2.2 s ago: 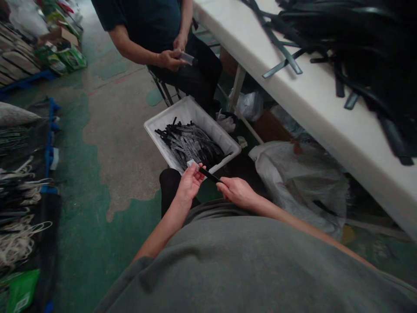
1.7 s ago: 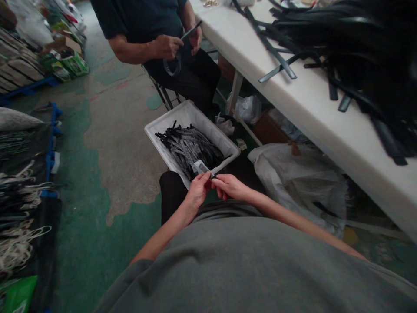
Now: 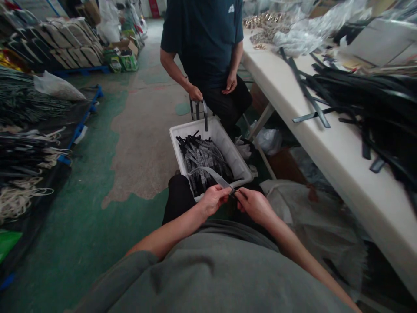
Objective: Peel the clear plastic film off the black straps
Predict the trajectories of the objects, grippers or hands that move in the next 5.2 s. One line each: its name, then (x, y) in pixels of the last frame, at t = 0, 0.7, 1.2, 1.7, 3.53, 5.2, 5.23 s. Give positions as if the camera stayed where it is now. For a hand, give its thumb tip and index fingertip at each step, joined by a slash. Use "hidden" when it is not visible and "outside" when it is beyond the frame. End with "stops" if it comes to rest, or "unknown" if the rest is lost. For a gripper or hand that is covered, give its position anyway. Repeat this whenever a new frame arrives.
black strap: (231, 189) (231, 190) (233, 192) (205, 194) (192, 165) hidden hidden
clear plastic sleeve: (212, 174) (218, 180) (229, 187) (204, 192) (192, 165) hidden hidden
left hand: (230, 187)/(226, 188) (230, 185)/(225, 187) (213, 165)/(219, 167) (212, 157)/(212, 153) (192, 140)/(188, 137) (196, 186)/(194, 185) (196, 186)/(195, 185)
right hand: (238, 194)/(240, 203) (243, 198)/(238, 190) (252, 207)/(244, 206) (254, 197)/(246, 187) (250, 168)/(245, 166) (311, 241)/(308, 241) (314, 243)/(310, 244)

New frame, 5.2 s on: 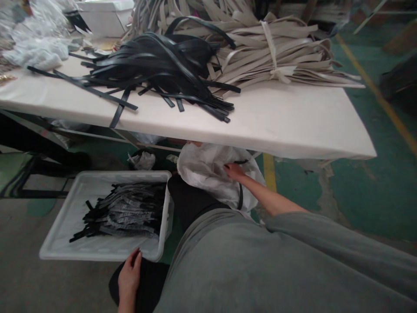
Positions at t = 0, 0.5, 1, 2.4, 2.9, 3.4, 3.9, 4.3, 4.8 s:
black strap: (241, 188) (233, 185) (232, 170) hidden (254, 183) (140, 232) (118, 239) (136, 260) (136, 260)
clear plastic sleeve: hidden (215, 165) (182, 210) (127, 247) (151, 241) (151, 240) (128, 252) (129, 258) (122, 258)
left hand: (139, 254)/(139, 252) (167, 224)/(172, 223) (177, 209)/(180, 208) (138, 247)/(137, 243) (151, 239)/(147, 233) (154, 245)/(146, 234) (137, 257)/(143, 252) (130, 256)/(133, 250) (121, 257)/(124, 259)
right hand: (220, 169)/(222, 171) (210, 155)/(210, 162) (187, 221)/(177, 223) unknown

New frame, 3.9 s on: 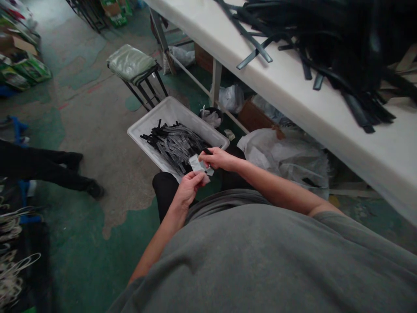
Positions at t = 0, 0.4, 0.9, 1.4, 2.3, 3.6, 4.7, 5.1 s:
black strap: (208, 153) (205, 175) (203, 175) (207, 166) (208, 168) (208, 164) (214, 162) (214, 166)
clear plastic sleeve: (198, 167) (195, 171) (190, 168) (201, 172) (187, 163) (179, 161) (183, 159) (192, 160)
left hand: (205, 174)/(204, 175) (200, 170)/(198, 169) (191, 166)/(189, 169) (206, 171)/(204, 170) (187, 158)/(188, 163) (196, 159)/(195, 160) (197, 159)/(194, 162) (201, 160)/(200, 162)
right hand: (199, 161)/(202, 164) (201, 187)/(204, 186) (207, 184)/(209, 186) (202, 165)/(208, 174) (217, 176)/(222, 186) (216, 165)/(205, 149) (227, 164)/(217, 152) (227, 181)/(214, 172)

